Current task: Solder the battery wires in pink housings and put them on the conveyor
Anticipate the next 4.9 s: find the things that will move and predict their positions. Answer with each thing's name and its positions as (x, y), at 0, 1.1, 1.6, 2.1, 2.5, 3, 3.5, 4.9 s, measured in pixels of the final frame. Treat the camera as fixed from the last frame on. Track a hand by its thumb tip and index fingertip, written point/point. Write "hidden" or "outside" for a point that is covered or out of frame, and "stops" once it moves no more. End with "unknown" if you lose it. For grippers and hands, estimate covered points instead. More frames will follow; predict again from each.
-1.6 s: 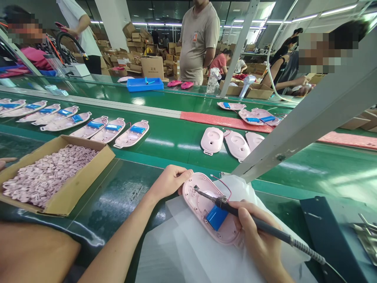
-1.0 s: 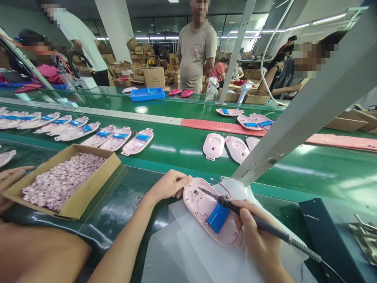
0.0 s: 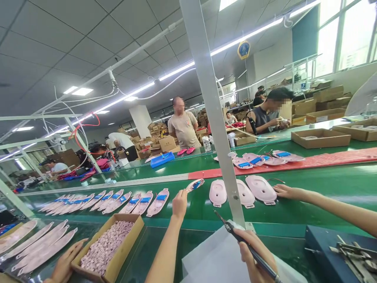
black soldering iron: (243, 243) (235, 253) (239, 251) (242, 248) (235, 256) (232, 253) stops
pink housing with blue battery: (195, 186) (199, 196) stops
pink housing with blue battery: (158, 202) (161, 201) (162, 205) (209, 263) (207, 259) (202, 252) (205, 253) (209, 256)
left hand: (186, 194)/(189, 193) (164, 206)/(161, 207) (156, 197)/(155, 203) (199, 219)/(192, 233) stops
right hand: (240, 244)/(232, 233) (232, 249)/(225, 243) unknown

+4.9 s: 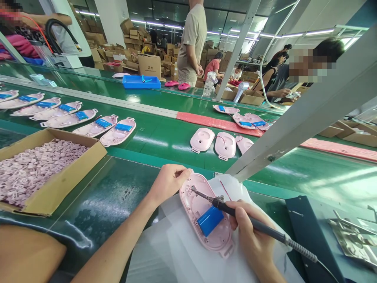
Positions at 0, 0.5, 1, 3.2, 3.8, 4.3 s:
black soldering iron: (238, 214) (238, 214) (238, 214) hidden hidden (270, 221)
pink housing with blue battery: (206, 213) (205, 213) (205, 213) (196, 138) stops
pink housing with blue battery: (118, 132) (118, 132) (118, 132) (123, 135) (143, 126) (203, 208)
left hand: (194, 169)/(178, 181) (193, 170)/(177, 181) (193, 170)/(177, 180) (120, 142)/(111, 136) (135, 114)/(127, 109) (194, 163)/(174, 173)

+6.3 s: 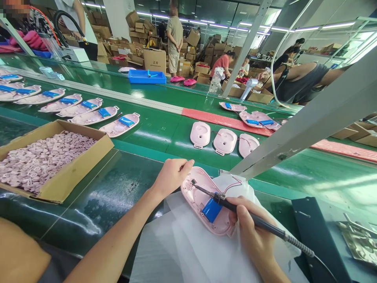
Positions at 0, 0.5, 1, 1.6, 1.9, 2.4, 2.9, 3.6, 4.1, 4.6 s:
black soldering iron: (239, 209) (240, 210) (240, 210) (240, 210) (241, 211) (244, 209) (271, 219) (292, 236) (267, 226) (277, 236)
pink housing with blue battery: (207, 201) (208, 201) (209, 201) (209, 201) (209, 201) (209, 201) (205, 200) (196, 126) (202, 129) (202, 129)
left hand: (193, 161)/(178, 172) (193, 161)/(179, 172) (193, 161)/(179, 171) (193, 161)/(179, 171) (194, 161)/(179, 171) (193, 161)/(178, 171) (187, 164)/(174, 177) (196, 133)/(192, 126) unknown
right hand: (237, 203)/(226, 201) (238, 203)/(226, 202) (237, 204)/(226, 203) (237, 205)/(225, 203) (238, 205)/(226, 203) (243, 203)/(229, 200) (268, 215)/(253, 204) (278, 232)/(280, 223) (256, 218)/(253, 214) (271, 226)/(261, 220)

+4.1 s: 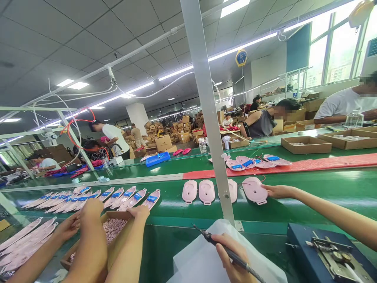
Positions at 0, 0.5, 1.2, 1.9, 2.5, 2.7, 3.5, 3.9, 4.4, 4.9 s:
black soldering iron: (223, 248) (222, 250) (229, 243) (221, 252) (217, 250) (217, 250) (216, 248) (216, 247) stops
pink housing with blue battery: (189, 191) (189, 191) (176, 188) (192, 233) (197, 232) (196, 232) (197, 231) stops
right hand: (218, 244)/(211, 240) (221, 245)/(210, 240) (222, 235)/(215, 233) (220, 260)/(209, 252) (215, 258)/(206, 250) (215, 257)/(207, 249) (215, 257)/(207, 249) (217, 252)/(207, 243) (219, 243)/(211, 237) (214, 244)/(207, 241)

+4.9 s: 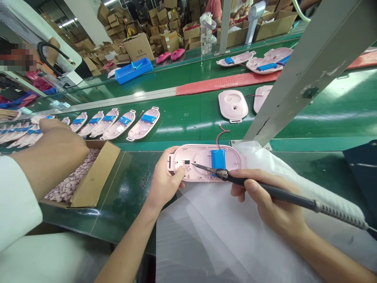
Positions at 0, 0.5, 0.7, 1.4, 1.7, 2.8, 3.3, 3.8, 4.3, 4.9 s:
black soldering iron: (250, 182) (245, 182) (246, 183) (303, 198) (338, 221) (309, 217) (287, 206) (308, 224) (305, 207) (253, 190)
pink housing with blue battery: (206, 163) (206, 163) (206, 163) (199, 158) (188, 151) (210, 105) (217, 108) stops
pink housing with blue battery: (144, 124) (144, 124) (144, 124) (144, 124) (144, 124) (144, 124) (148, 121) (145, 128) (220, 197) (222, 195)
left hand: (185, 168)/(183, 151) (187, 168)/(183, 151) (186, 166)/(184, 151) (173, 155)/(172, 145) (155, 163)/(167, 156) (197, 124)/(213, 123) (138, 130)/(136, 131) (119, 134)/(125, 142) (202, 153)/(186, 163) (200, 154)/(193, 164)
right hand: (240, 178)/(228, 177) (238, 179)/(226, 179) (238, 177)/(226, 179) (291, 206)/(277, 184) (319, 223)/(324, 211) (287, 210)/(292, 205) (267, 200)/(263, 190) (283, 212)/(282, 203) (291, 195)/(260, 188) (248, 181)/(233, 185)

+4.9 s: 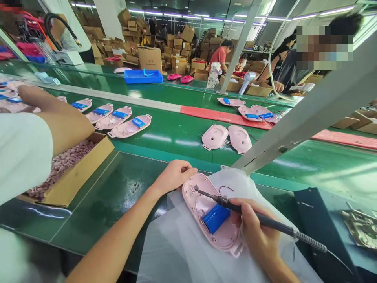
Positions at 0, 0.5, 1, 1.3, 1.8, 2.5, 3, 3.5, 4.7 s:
black soldering iron: (243, 210) (242, 210) (243, 210) (243, 210) (243, 210) (243, 210) (245, 210) (266, 210) (267, 216)
pink housing with blue battery: (212, 212) (211, 211) (211, 212) (212, 212) (212, 212) (212, 212) (213, 213) (207, 192) (251, 133)
left hand: (200, 171)/(191, 179) (200, 172)/(192, 180) (200, 172)/(192, 180) (201, 172)/(192, 180) (200, 173)/(191, 180) (200, 172)/(191, 180) (200, 172)/(192, 180) (179, 160)/(175, 166) (151, 126)/(144, 121)
right hand: (241, 201)/(227, 204) (240, 201)/(226, 204) (240, 202)/(226, 204) (239, 202)/(225, 204) (241, 202)/(226, 203) (238, 201)/(226, 203) (243, 201)/(229, 203) (269, 217)/(256, 199) (260, 214)/(255, 201)

